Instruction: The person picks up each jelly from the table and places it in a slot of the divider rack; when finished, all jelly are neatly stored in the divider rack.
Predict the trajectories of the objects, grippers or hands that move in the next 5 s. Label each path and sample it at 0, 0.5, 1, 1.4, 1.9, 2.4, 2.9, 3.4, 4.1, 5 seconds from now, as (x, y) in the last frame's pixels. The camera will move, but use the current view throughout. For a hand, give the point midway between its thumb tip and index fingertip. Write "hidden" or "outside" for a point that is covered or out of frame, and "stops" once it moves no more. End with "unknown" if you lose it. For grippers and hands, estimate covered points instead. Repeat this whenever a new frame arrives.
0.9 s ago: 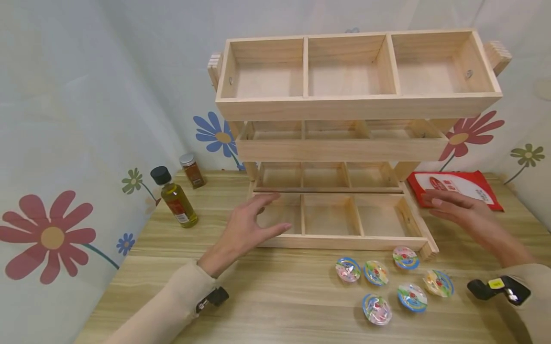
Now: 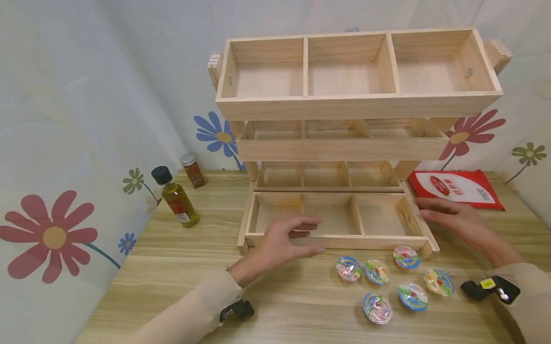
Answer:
pink jelly cup: (349, 269) (349, 269) (349, 269) (349, 269) (349, 268) (348, 269) (349, 269) (349, 269) (363, 242) (389, 212)
left hand: (315, 234) (331, 245) (340, 256) (343, 261) (344, 263) (345, 267) (345, 267) (345, 267) (358, 242) (385, 212)

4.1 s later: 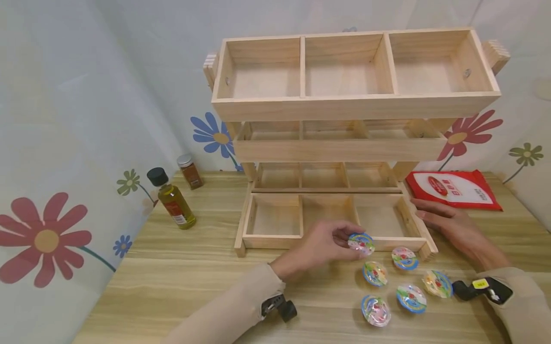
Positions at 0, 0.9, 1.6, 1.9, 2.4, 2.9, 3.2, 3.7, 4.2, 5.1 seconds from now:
pink jelly cup: (362, 244) (387, 213) (389, 208) stops
left hand: (356, 244) (383, 214) (385, 209) (386, 206) (387, 205) (386, 207) (385, 207) (387, 208) (387, 207) (382, 205)

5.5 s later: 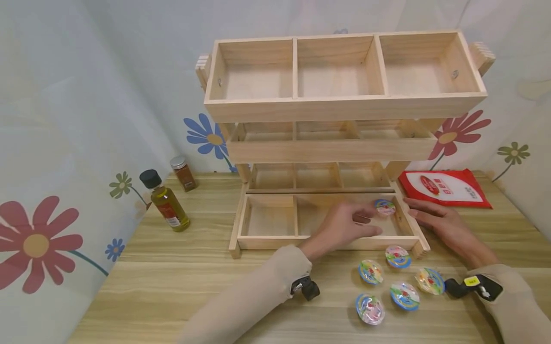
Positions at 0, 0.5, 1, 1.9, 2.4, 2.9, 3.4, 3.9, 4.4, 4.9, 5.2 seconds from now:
yellow jelly cup: (371, 272) (371, 272) (371, 272) (371, 272) (371, 272) (371, 271) (375, 265) (381, 249) (389, 228) (388, 220) (390, 220)
left hand: (371, 221) (372, 247) (370, 258) (368, 265) (366, 269) (366, 268) (369, 264) (376, 247) (384, 228) (384, 220) (385, 220)

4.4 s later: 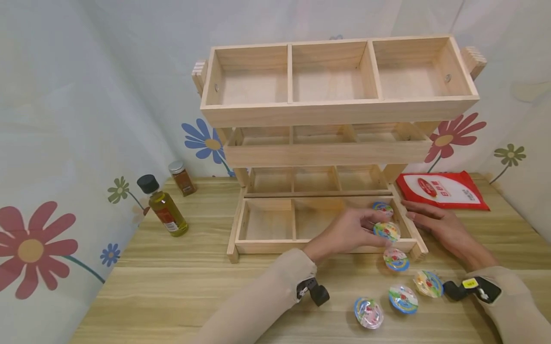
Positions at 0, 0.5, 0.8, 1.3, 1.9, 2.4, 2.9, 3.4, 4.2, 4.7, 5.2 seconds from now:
left hand: (382, 231) (381, 223) (383, 223) (383, 224) (386, 226) (387, 226) (386, 227) (385, 228) (384, 228) (380, 225) (377, 252)

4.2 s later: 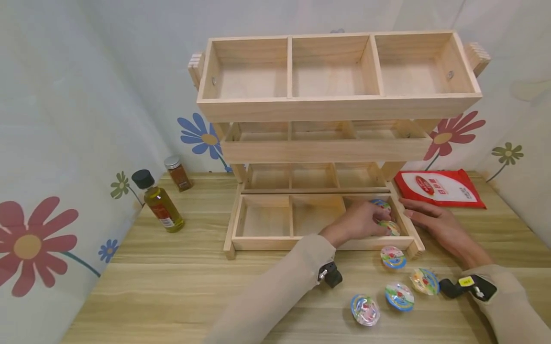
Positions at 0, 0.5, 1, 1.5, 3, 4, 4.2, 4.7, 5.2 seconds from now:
pink jelly cup: (365, 310) (365, 310) (365, 310) (365, 310) (366, 310) (367, 308) (367, 307) (367, 302) (364, 285)
left hand: (381, 225) (378, 222) (374, 249) (370, 280) (362, 308) (361, 308) (362, 308) (361, 301) (358, 285)

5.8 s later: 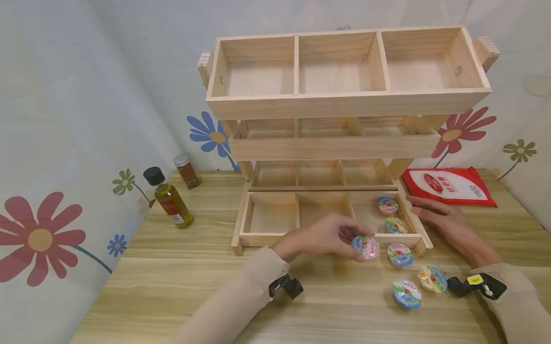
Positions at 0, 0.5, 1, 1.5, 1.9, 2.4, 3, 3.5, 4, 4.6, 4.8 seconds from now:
pink jelly cup: (365, 247) (358, 223) (344, 206) (338, 201) stops
left hand: (359, 246) (354, 223) (343, 209) (335, 204) (333, 205) (332, 207) (334, 206) (333, 204) (330, 196) (362, 225) (380, 242)

